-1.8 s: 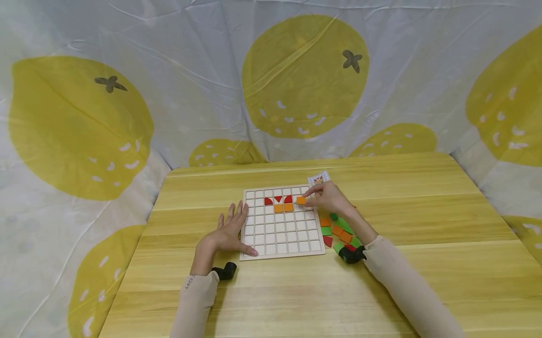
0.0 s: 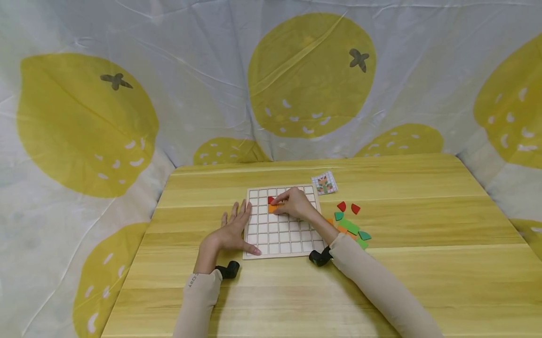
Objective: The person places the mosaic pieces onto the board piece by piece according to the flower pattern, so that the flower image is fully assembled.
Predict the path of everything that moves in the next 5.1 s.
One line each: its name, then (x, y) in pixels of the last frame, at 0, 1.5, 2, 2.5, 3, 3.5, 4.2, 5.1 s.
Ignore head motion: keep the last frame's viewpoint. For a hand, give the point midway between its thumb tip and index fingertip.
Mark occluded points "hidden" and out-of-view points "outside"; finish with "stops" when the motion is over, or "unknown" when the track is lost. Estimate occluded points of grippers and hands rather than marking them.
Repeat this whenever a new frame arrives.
orange square tile: (331, 221) (329, 222) (329, 218) (329, 214) (310, 213) (286, 216) stops
right hand: (266, 209) (324, 220) (326, 219) (327, 216) (307, 214) (283, 217) (280, 218) (284, 212)

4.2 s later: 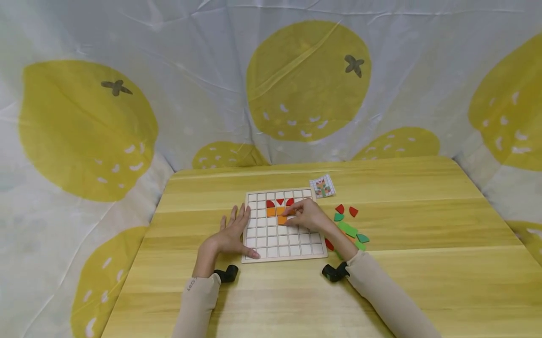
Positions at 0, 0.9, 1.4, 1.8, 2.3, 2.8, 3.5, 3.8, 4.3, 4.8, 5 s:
teal quarter-circle tile: (338, 217) (338, 217) (338, 217) (338, 217) (332, 217) (331, 218) (328, 218) (315, 219) (294, 219) stops
right hand: (278, 221) (282, 215) (321, 207) (336, 212) (331, 216) (325, 221) (321, 221) (307, 221) (287, 221) stops

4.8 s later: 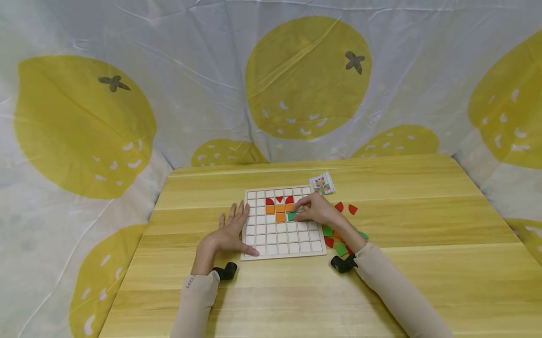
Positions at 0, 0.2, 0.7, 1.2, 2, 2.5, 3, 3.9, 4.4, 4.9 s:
teal quarter-circle tile: (364, 235) (364, 235) (364, 235) (364, 235) (364, 235) (360, 235) (357, 226) (354, 218) stops
right hand: (287, 217) (285, 217) (291, 213) (326, 206) (346, 217) (354, 234) (352, 230) (351, 220) (355, 218) (347, 220)

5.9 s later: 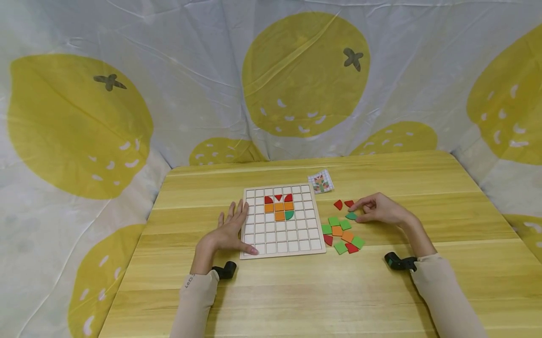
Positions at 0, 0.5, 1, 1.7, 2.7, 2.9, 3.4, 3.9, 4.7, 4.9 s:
teal quarter-circle tile: (351, 216) (331, 210) (279, 215) (270, 218) stops
right hand: (349, 217) (327, 212) (276, 218) (266, 219) (265, 218) (266, 218) (278, 211) (327, 213) (334, 214) (333, 215)

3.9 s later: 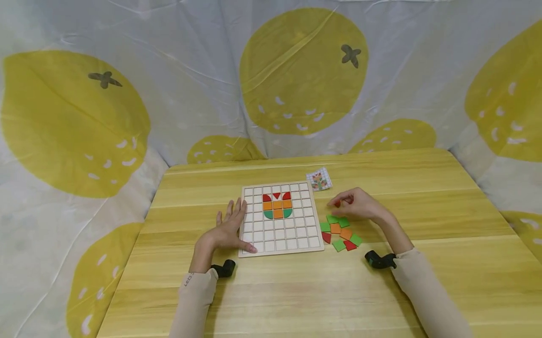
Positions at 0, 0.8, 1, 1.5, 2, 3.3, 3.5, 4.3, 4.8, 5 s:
light green square tile: (332, 219) (333, 211) (332, 212) (329, 210) (305, 212) (280, 221) stops
right hand: (326, 211) (332, 212) (331, 212) (328, 213) (301, 214) (275, 222) (278, 218) (340, 204) (346, 204) (349, 207)

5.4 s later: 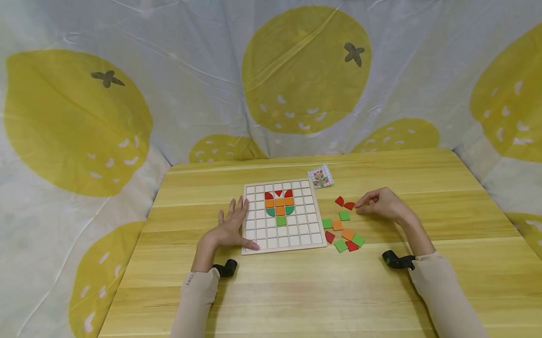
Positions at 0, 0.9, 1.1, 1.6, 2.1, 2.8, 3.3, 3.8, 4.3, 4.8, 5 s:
red quarter-circle tile: (350, 206) (351, 208) (351, 209) (350, 209) (350, 210) (343, 204) (297, 216) (292, 220) stops
right hand: (352, 211) (348, 210) (350, 212) (348, 210) (347, 211) (337, 208) (293, 217) (288, 221) (297, 213) (328, 211) (337, 215)

